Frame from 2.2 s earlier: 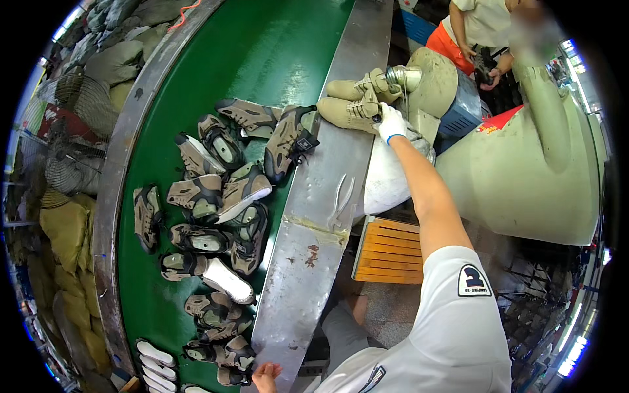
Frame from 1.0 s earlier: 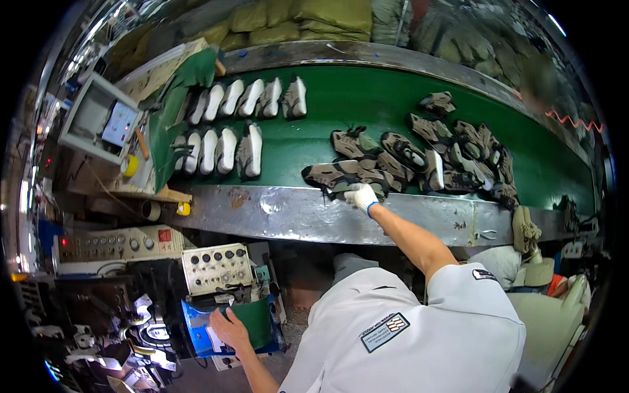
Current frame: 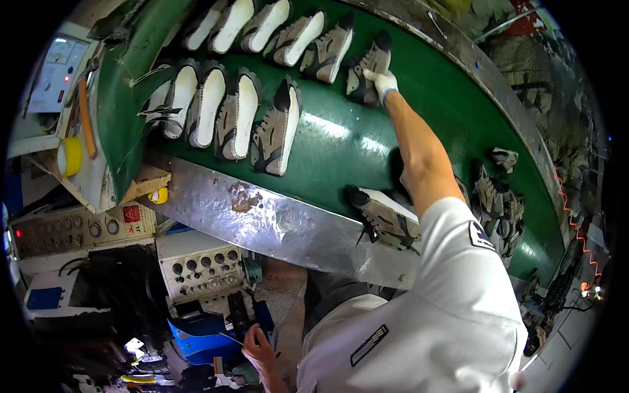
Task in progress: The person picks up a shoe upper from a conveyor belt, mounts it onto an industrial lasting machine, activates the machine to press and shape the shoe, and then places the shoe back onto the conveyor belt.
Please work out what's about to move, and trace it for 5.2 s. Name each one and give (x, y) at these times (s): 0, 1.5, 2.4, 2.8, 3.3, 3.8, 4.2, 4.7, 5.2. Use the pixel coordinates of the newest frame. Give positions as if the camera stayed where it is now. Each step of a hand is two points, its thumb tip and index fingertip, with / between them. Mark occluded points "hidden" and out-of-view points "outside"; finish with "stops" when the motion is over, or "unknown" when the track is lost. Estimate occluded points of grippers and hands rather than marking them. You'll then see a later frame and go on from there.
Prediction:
brown and black sneaker on a last: (370, 69) (168, 381) (170, 368) (171, 374) (178, 376) (178, 376) (178, 375) (180, 383) (198, 372)
brown and black sneaker on a last: (277, 128) (277, 128) (277, 128) (277, 128) (277, 128) (277, 128) (277, 128) (296, 162) (195, 355)
left hand: (257, 330)/(257, 327) (174, 377)/(167, 370) (177, 363)/(178, 351) (178, 366)/(182, 356) (246, 336)/(241, 336) (215, 360)/(213, 355) (189, 365)/(190, 367) (189, 371)/(185, 370) (182, 376)/(179, 362)
right hand: (364, 71)/(370, 72) (163, 362)/(162, 355) (167, 351)/(169, 349) (163, 357)/(170, 359) (181, 333)/(177, 320) (247, 273)/(252, 259) (320, 153)/(327, 151) (299, 161)/(296, 157) (188, 335)/(188, 344)

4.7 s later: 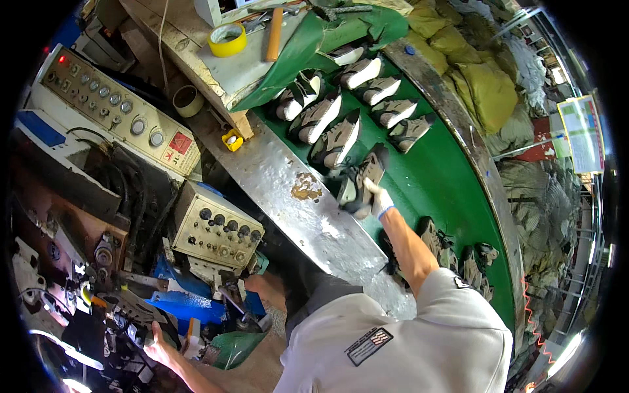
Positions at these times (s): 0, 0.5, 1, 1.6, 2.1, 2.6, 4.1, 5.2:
brown and black sneaker on a last: (138, 332) (177, 326) hidden hidden hidden hidden (331, 230) (409, 213)
brown and black sneaker on a last: (364, 181) (208, 295) (153, 322) (142, 302) (144, 297) (148, 302) (134, 326) hidden
brown and black sneaker on a last: (336, 140) (336, 140) (336, 140) (336, 140) (336, 140) (336, 140) (336, 140) (233, 262)
left hand: (154, 324)/(146, 322) (156, 321)/(155, 305) (140, 323)/(134, 315) (138, 310)/(150, 299) (139, 305)/(150, 294) (137, 308)/(144, 293) (148, 317)/(143, 320) (186, 288)/(191, 277)
right hand: (365, 181)/(359, 180) (220, 267)/(205, 280) (148, 301)/(147, 301) (138, 284)/(141, 295) (141, 279)/(143, 291) (137, 278)/(140, 285) (323, 193)/(319, 195) (239, 260)/(224, 262)

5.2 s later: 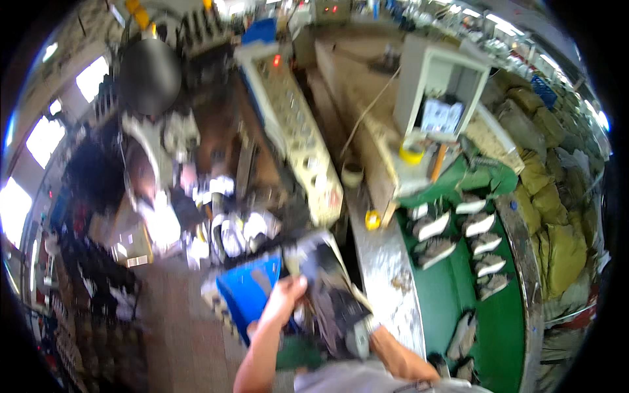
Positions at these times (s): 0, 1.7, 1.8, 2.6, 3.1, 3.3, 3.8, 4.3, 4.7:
brown and black sneaker on a last: hidden hidden hidden (284, 323) (243, 353) (239, 357) (374, 320) (448, 327) (448, 327)
brown and black sneaker on a last: (330, 297) (243, 270) (243, 270) (231, 278) stops
brown and black sneaker on a last: (491, 286) (491, 286) (491, 286) (491, 286) (491, 286) (491, 286) (491, 286) (494, 286) (490, 299)
left hand: (304, 282)/(307, 281) (236, 273)/(247, 274) (236, 272)/(247, 272) (284, 346)/(269, 329) (238, 371)/(233, 364) (217, 376)/(227, 356) (367, 295)/(368, 294) (358, 319)/(354, 316) (359, 319)/(358, 318)
right hand: (351, 290)/(335, 287) (259, 255)/(253, 262) (259, 254)/(253, 261) (333, 283)/(330, 282) (310, 295)/(301, 293) (266, 317)/(250, 310) (393, 292)/(384, 288) (480, 292)/(489, 304) (489, 305)/(484, 301)

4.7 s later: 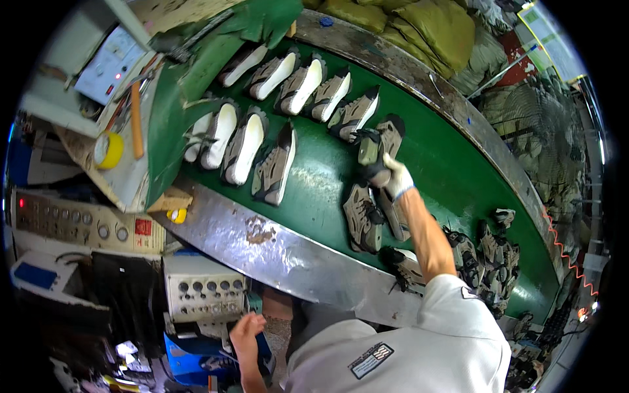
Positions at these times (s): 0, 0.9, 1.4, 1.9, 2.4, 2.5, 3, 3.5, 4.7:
brown and black sneaker on a last: outside outside hidden hidden hidden hidden hidden (221, 353) (400, 217)
brown and black sneaker on a last: (379, 149) outside outside outside outside outside outside outside outside
left hand: (253, 320)/(254, 314) (169, 380)/(165, 375) (160, 383)/(158, 375) (169, 381)/(170, 371) (170, 375)/(174, 364) (170, 373)/(174, 364) (172, 375)/(176, 364) (240, 344)/(233, 345) (176, 387)/(180, 392)
right hand: (385, 157)/(375, 154) (168, 371)/(166, 360) (158, 370)/(153, 362) (158, 367)/(157, 365) (160, 363)/(161, 361) (159, 363)/(161, 361) (158, 357)/(160, 354) (187, 341)/(189, 326) (380, 174)/(399, 167)

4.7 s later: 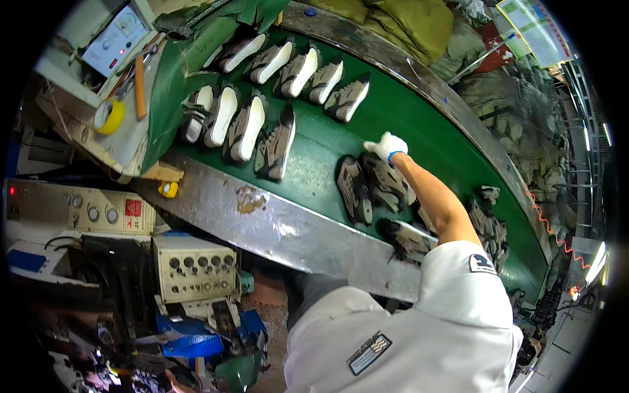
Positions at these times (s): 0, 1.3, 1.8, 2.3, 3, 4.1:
brown and black sneaker on a last: (348, 97) (198, 321) (162, 347) (165, 342) (160, 345) outside
left hand: (170, 371)/(174, 378) (166, 356)/(166, 350) (152, 372)/(147, 365) (157, 363)/(158, 352) (158, 363)/(162, 353) outside
right hand: (365, 142)/(382, 138) (172, 346)/(169, 333) (144, 359)/(140, 348) (149, 345)/(148, 342) (143, 340)/(149, 343) outside/(183, 377)

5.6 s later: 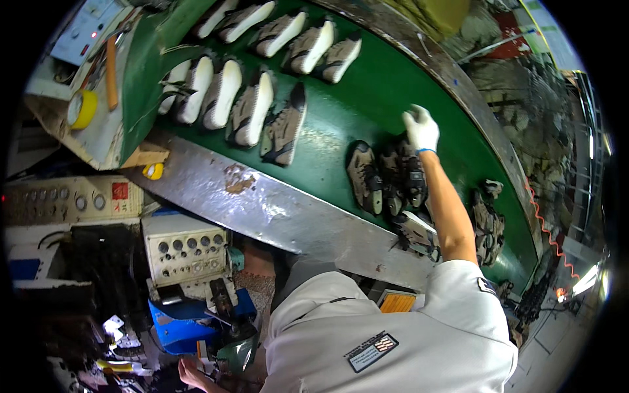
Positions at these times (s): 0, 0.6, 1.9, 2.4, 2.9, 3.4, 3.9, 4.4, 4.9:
brown and black sneaker on a last: hidden hidden hidden hidden hidden (209, 335) outside (225, 313) hidden
brown and black sneaker on a last: (285, 125) (266, 200) (151, 366) (152, 361) (153, 369) (158, 375) (158, 375) (158, 375) (165, 367)
brown and black sneaker on a last: (252, 108) (252, 108) (252, 108) (252, 108) (252, 108) (252, 108) (252, 108) (252, 108) (268, 120)
left hand: (182, 360)/(181, 360) (178, 353)/(178, 348) (156, 362)/(154, 348) (159, 352)/(160, 340) (156, 353)/(159, 341) (237, 315)/(217, 321) outside/(222, 385) (179, 379)/(175, 379) (183, 365)/(177, 365)
right hand: (395, 117)/(405, 111) (282, 190)/(264, 192) (142, 342)/(144, 341) (145, 336)/(149, 338) (140, 338)/(146, 338) (175, 307)/(177, 290) (181, 369)/(177, 353) (213, 251)/(220, 241) (268, 120)/(277, 118)

